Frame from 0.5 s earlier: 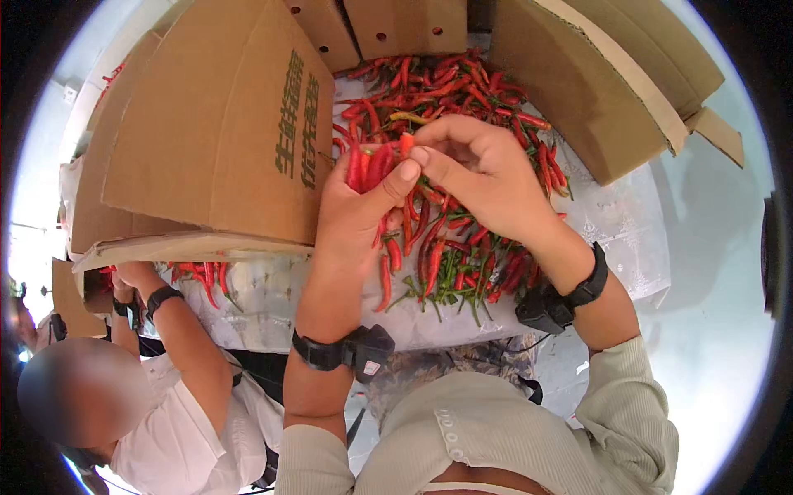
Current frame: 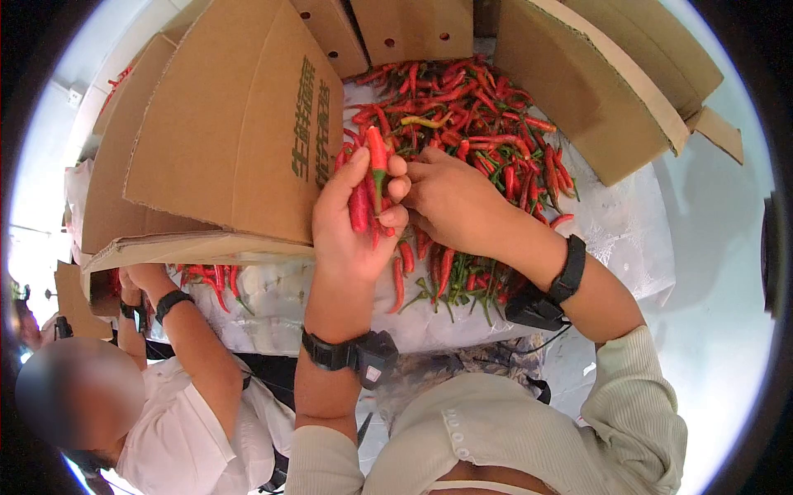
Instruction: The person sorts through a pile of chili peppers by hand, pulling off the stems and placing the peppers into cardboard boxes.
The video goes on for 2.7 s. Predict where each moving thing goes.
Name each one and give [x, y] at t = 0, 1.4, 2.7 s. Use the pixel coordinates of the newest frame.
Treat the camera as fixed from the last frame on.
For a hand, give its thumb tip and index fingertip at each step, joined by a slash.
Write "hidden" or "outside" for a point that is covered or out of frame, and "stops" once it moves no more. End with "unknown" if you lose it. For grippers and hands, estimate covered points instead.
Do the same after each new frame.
left hand: [358, 149]/[377, 140] [410, 181]/[399, 153] [385, 153]/[388, 144]
right hand: [411, 216]/[410, 204] [441, 213]/[450, 193] [481, 196]/[499, 183]

